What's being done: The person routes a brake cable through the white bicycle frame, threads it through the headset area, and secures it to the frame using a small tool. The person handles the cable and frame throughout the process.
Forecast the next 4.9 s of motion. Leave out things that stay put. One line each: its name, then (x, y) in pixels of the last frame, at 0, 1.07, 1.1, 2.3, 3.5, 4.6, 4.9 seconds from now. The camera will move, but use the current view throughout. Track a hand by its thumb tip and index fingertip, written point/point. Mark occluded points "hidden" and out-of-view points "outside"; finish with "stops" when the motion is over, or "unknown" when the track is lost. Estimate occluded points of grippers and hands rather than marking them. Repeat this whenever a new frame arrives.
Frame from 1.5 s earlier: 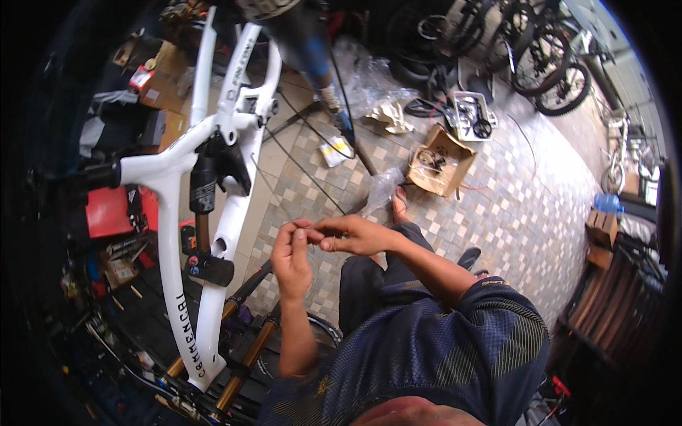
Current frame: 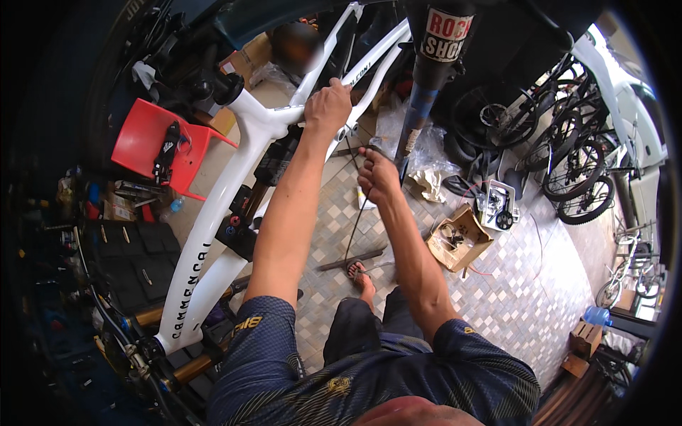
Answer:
black brake cable: (363, 202) (397, 155) (398, 153) (340, 178) (413, 218) (368, 125) (402, 148)
left hand: (349, 85)/(336, 91) (346, 91)/(332, 95) (348, 90)/(334, 93) (354, 86)/(340, 89) (394, 193)/(397, 196) (359, 137)/(364, 141) (350, 136)/(352, 146)
right hand: (366, 147)/(359, 148) (351, 155)/(356, 156) (351, 153)/(355, 153) (354, 130)/(349, 127) (403, 291)/(400, 272) (374, 149)/(355, 104) (409, 147)/(388, 107)

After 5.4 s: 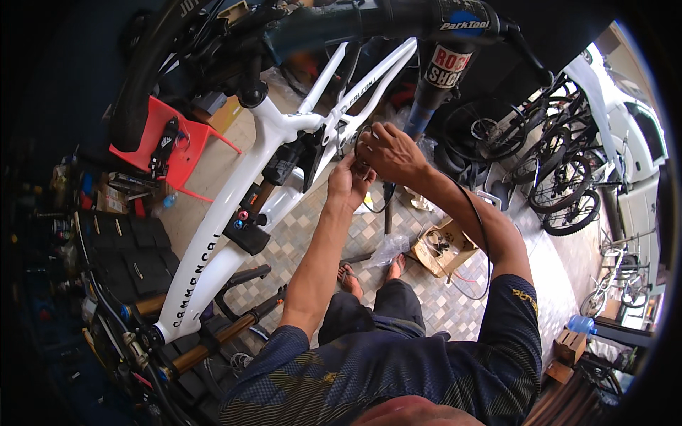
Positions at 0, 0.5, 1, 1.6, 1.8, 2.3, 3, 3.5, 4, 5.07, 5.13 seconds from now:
black brake cable: (359, 144) (378, 146) (375, 184) (374, 180) (371, 164) (387, 166) (359, 153) (352, 158) (367, 176) (360, 231) (361, 229)
left hand: (353, 151)/(358, 152) (337, 125)/(333, 126) (343, 110)/(336, 99) (340, 110)/(334, 102) (343, 110)/(337, 100) (339, 111)/(334, 102) (341, 109)/(336, 102) (340, 109)/(335, 101) (327, 160)/(323, 164) (350, 237)/(344, 246) (357, 238)/(350, 250)
right hand: (372, 160)/(369, 147) (368, 156)/(390, 167) (359, 178)/(368, 202) (360, 179)/(370, 197) (363, 169)/(372, 184) (370, 168)/(376, 185) (360, 175)/(367, 178) (356, 178)/(360, 180) (343, 210)/(345, 196) (348, 163)/(347, 152) (346, 166)/(346, 155)

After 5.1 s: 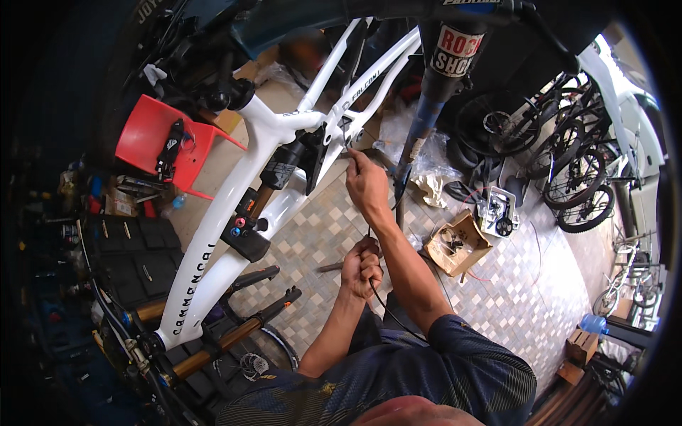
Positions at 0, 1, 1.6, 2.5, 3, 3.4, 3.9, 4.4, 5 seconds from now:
black brake cable: (369, 229) (371, 223) (363, 239) (363, 204) (320, 215) (265, 182) (321, 194) (347, 198) (353, 203)
left hand: (365, 238)/(357, 251) (367, 274)/(373, 275) (364, 271)/(371, 268) (353, 267)/(366, 265) (259, 368)/(274, 351) (225, 325)/(207, 281) (291, 221)/(273, 236) (302, 249)/(305, 234) (315, 246)/(318, 234)
right hand: (352, 161)/(352, 150) (358, 141)/(362, 139) (352, 195)/(336, 189) (370, 105)/(357, 107) (379, 108)/(370, 106) (360, 150)/(354, 148) (354, 152)/(350, 150) (353, 153)/(355, 136) (372, 178)/(371, 154)

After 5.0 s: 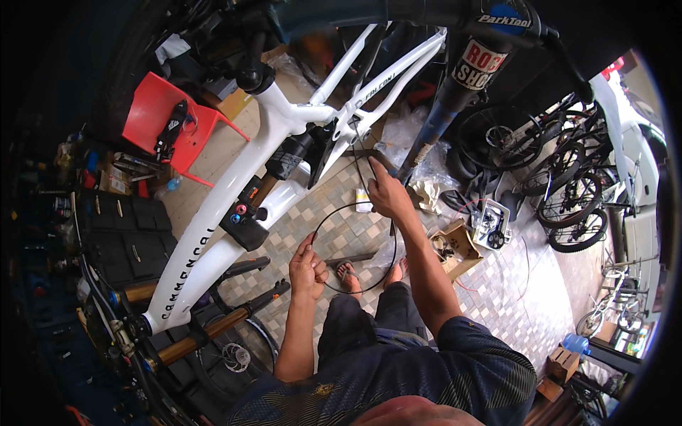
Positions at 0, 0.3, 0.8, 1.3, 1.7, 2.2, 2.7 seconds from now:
black brake cable: (352, 204) (358, 212) (362, 206) (370, 206) (388, 215) (372, 204) (366, 192)
left hand: (310, 244)/(314, 233) (312, 232)/(317, 222) (352, 235)/(357, 227) (359, 232)/(367, 224) (351, 169)/(363, 171) (353, 130)/(357, 125) (357, 131)/(358, 123)
right hand: (372, 182)/(373, 158) (383, 211)/(388, 195) (377, 199)/(371, 173) (390, 202)/(384, 175) (408, 205)/(406, 181) (387, 198)/(378, 170) (375, 197)/(366, 165)

